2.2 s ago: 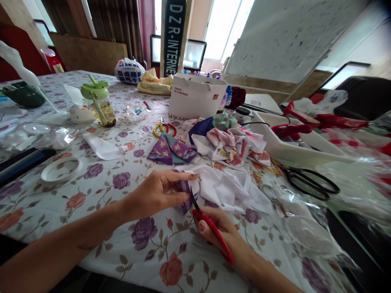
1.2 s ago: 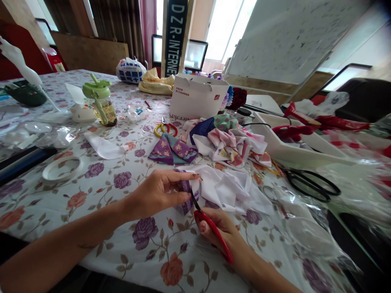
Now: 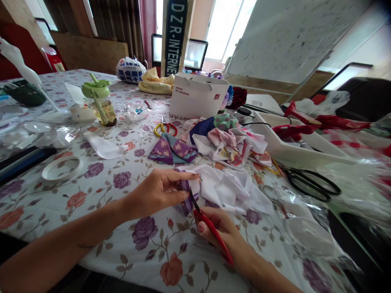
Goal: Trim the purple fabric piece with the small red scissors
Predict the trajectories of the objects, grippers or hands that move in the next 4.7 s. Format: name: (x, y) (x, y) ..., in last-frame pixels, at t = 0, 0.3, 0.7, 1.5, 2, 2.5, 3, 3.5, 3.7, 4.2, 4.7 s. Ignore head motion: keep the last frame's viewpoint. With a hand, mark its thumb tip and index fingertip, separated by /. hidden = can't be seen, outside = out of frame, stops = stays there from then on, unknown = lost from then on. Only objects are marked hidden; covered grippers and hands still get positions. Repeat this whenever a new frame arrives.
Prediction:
left hand: (192, 196)/(201, 176) (192, 196)/(201, 176) (191, 196)/(200, 175) (189, 190)/(196, 169) (190, 190)/(196, 168) (189, 191)/(196, 168) (193, 199)/(201, 178) (195, 202)/(202, 179) stops
right hand: (195, 220)/(209, 233) (195, 220)/(208, 233) (195, 221)/(209, 234) (199, 225)/(209, 235) (205, 229)/(214, 235) (200, 225)/(209, 236) (199, 224)/(208, 236) (198, 221)/(207, 233) stops

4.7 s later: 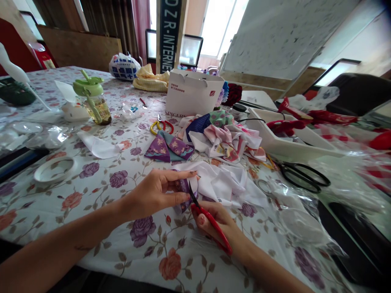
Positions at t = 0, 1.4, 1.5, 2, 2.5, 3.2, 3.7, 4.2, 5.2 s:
left hand: (193, 199)/(198, 175) (188, 189)/(194, 166) (188, 188)/(194, 165) (189, 193)/(197, 170) stops

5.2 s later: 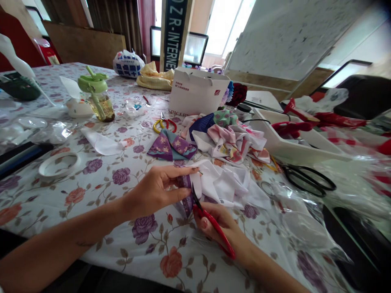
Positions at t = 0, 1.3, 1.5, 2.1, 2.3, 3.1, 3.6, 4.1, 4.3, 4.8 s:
small red scissors: (209, 218) (211, 221) (231, 214) (213, 220) (212, 219) stops
left hand: (193, 193)/(200, 169) (191, 185)/(194, 161) (191, 184)/(194, 161) (190, 185)/(195, 161) (191, 189)/(195, 163) (197, 194)/(199, 169) stops
right hand: (198, 217)/(209, 227) (205, 226)/(212, 231) (225, 213)/(218, 223) (205, 225)/(215, 235) (203, 220)/(212, 231) (201, 216)/(205, 228) (201, 216)/(208, 229) (200, 217)/(209, 228) (200, 216)/(210, 227) (200, 215)/(213, 226)

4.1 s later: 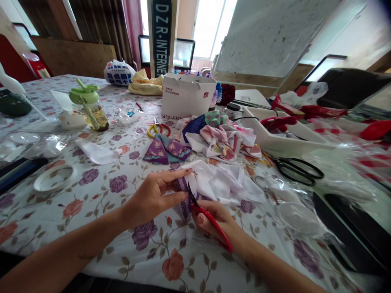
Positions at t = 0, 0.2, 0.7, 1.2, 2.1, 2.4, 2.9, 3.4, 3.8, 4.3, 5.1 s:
purple fabric piece with white backing: (185, 194) (185, 193) (184, 193) (184, 192) (183, 192) (183, 191) (184, 191) (184, 191) (184, 191) (184, 191) (180, 185)
left hand: (190, 196)/(193, 169) (190, 195)/(192, 169) (189, 196)/(193, 169) (189, 196)/(192, 169) (186, 187)/(190, 167) (185, 189)/(189, 165) (187, 193)/(190, 166) (189, 196)/(192, 169) (189, 196)/(192, 167) (189, 196)/(192, 167) (183, 183)/(183, 156)

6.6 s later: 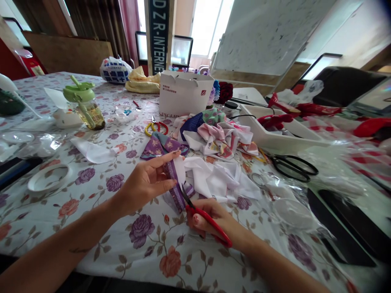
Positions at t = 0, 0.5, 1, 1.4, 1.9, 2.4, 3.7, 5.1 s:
purple fabric piece with white backing: (176, 181) (179, 184) (182, 188) (181, 188) (181, 188) (180, 188) stops
left hand: (178, 182)/(179, 152) (182, 189)/(183, 156) (187, 195)/(186, 160) (184, 191)/(184, 161) (185, 194)/(186, 161) (186, 194)/(182, 160) stops

